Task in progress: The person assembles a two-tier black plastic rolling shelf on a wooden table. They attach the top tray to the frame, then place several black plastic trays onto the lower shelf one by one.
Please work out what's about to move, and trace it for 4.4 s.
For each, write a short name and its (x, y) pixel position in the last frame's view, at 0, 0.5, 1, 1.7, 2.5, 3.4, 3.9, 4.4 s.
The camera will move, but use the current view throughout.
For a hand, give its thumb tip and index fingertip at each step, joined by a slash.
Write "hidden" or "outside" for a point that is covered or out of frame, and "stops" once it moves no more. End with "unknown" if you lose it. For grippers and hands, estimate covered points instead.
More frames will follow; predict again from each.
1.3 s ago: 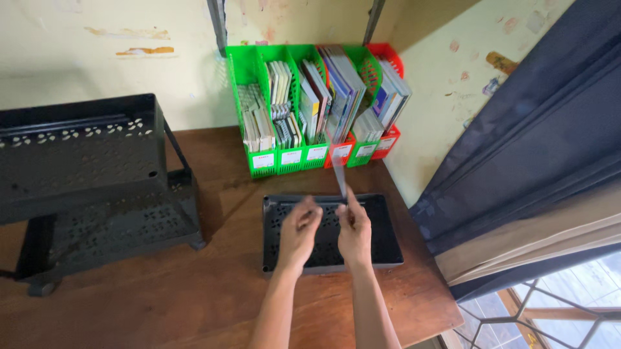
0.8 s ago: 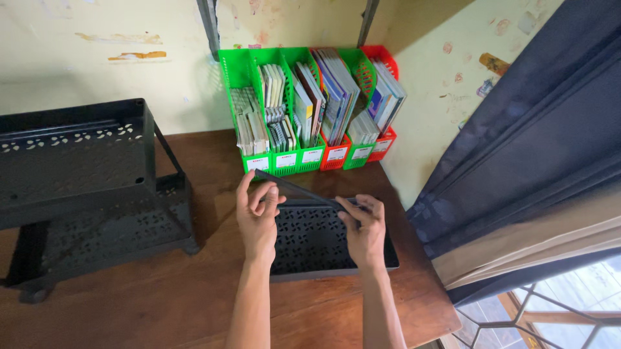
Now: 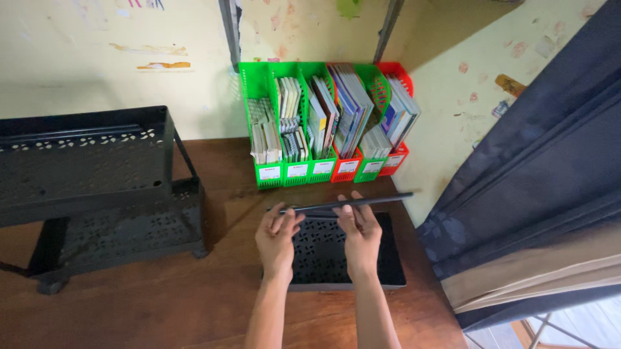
black plastic rod: (340, 204) (311, 160) (213, 156) (87, 148) (113, 145) (103, 140) stops
left hand: (291, 211)/(285, 204) (276, 209)/(269, 193) (78, 160)/(51, 128) outside (7, 180)/outside (55, 180)/(49, 154) (252, 224)/(252, 198) (309, 245)/(306, 220)
right hand: (347, 209)/(354, 195) (312, 210)/(314, 191) (232, 195)/(227, 174) (80, 153)/(75, 142) (102, 152)/(111, 141) (79, 156)/(77, 148) (263, 207)/(258, 194) (343, 240)/(344, 226)

